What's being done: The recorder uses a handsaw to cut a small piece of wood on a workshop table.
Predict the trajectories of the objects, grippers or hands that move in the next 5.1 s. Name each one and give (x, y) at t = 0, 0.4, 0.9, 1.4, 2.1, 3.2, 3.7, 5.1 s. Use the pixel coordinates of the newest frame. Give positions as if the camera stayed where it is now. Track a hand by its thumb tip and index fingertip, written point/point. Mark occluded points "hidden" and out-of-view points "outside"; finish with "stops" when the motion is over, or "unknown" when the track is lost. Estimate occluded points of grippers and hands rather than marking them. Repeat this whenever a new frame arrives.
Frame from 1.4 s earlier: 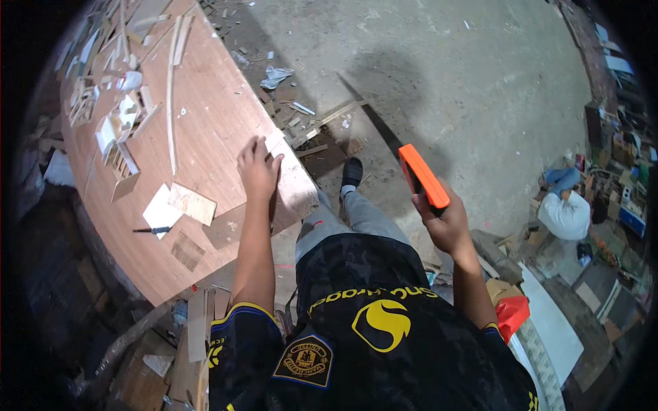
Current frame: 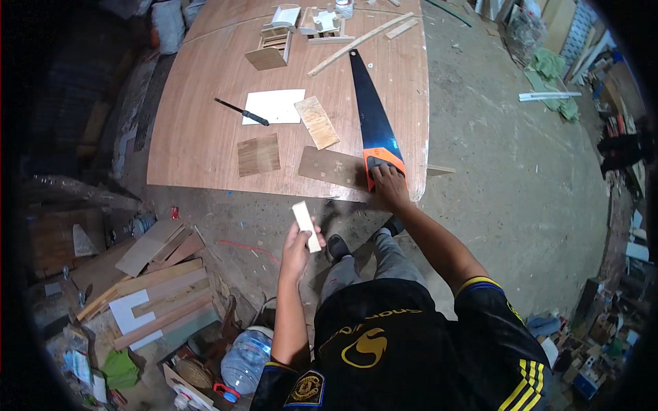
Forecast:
short pale wood pieces held together: (306, 227) (332, 223) (399, 251) (408, 223) (418, 225) (539, 230) (492, 170) (232, 153)
long flat wooden strip: (396, 181) (396, 181) (396, 181) (396, 181) (357, 187) (475, 214) (286, 129) (279, 120)
left hand: (310, 231)/(314, 216) (341, 232)/(341, 226) (406, 250)/(404, 245) (385, 206)/(380, 199) (363, 188)/(363, 181) (450, 207)/(450, 199) (234, 151)/(239, 146) (238, 147)/(238, 147)
right hand: (376, 180)/(376, 172) (396, 198)/(401, 182) (400, 265)/(400, 253) (403, 228)/(406, 224) (416, 228)/(416, 222) (536, 242)/(533, 227) (489, 178)/(483, 164) (345, 189)/(337, 159)

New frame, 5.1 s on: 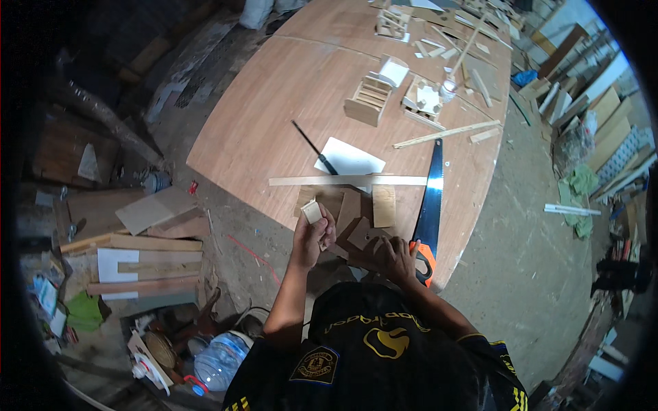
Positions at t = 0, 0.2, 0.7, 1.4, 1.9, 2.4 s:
short pale wood pieces held together: (316, 222) (277, 230) (211, 260) hidden hidden (456, 292)
brown rectangular board with holes: (368, 239) (370, 231) (364, 222) (352, 228) (450, 282) (521, 299)
left hand: (324, 220)/(322, 218) (287, 228)/(287, 227) (214, 253)/(212, 242) (375, 261)/(381, 236) (424, 286)/(431, 267) (457, 301)/(457, 292)
right hand: (380, 264)/(384, 238) (380, 259)/(388, 232) (376, 250)/(381, 221) (382, 285)/(387, 243) (445, 325)/(462, 295) (483, 341)/(516, 318)

